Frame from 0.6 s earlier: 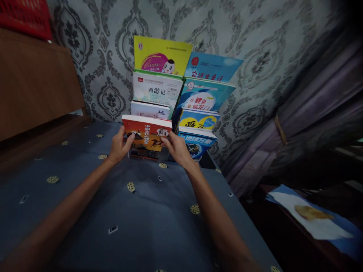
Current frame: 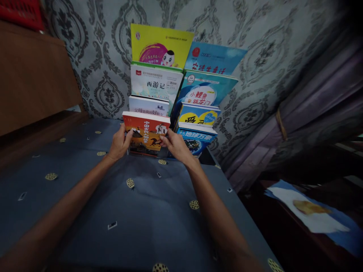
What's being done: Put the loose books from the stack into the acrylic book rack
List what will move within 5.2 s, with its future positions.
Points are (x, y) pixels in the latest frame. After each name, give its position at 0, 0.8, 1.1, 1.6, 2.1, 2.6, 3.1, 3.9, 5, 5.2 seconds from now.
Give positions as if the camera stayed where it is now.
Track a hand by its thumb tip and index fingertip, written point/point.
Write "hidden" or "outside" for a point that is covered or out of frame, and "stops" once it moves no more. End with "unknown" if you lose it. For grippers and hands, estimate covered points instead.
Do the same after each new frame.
left hand: (131, 130)/(132, 129) (131, 132)/(126, 133) (130, 133)/(126, 135) (131, 131)/(125, 115) (131, 132)/(125, 113) (131, 131)/(135, 117) (132, 132)/(128, 117) (131, 131)/(133, 127) (131, 132)/(131, 133) (131, 133)/(131, 133)
right hand: (160, 137)/(159, 137) (158, 140)/(160, 139) (159, 142)/(159, 144) (159, 139)/(161, 133) (159, 140)/(160, 134) (159, 133)/(159, 121) (160, 135)/(166, 123) (158, 144)/(158, 143) (156, 149)/(159, 148) (156, 150)/(159, 147)

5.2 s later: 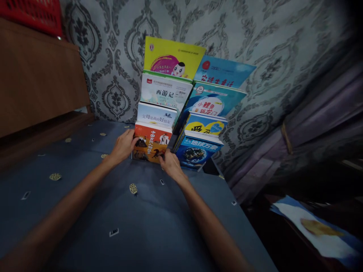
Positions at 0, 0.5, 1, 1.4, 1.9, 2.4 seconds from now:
left hand: (137, 137)/(137, 138) (136, 137)/(136, 137) (138, 135)/(138, 135) (138, 136)/(137, 137) (137, 136)/(138, 135) (136, 135)/(140, 127)
right hand: (160, 157)/(163, 153) (161, 157)/(163, 154) (162, 149)/(166, 137) (162, 150)/(167, 137) (162, 149)/(164, 137) (162, 149)/(166, 134)

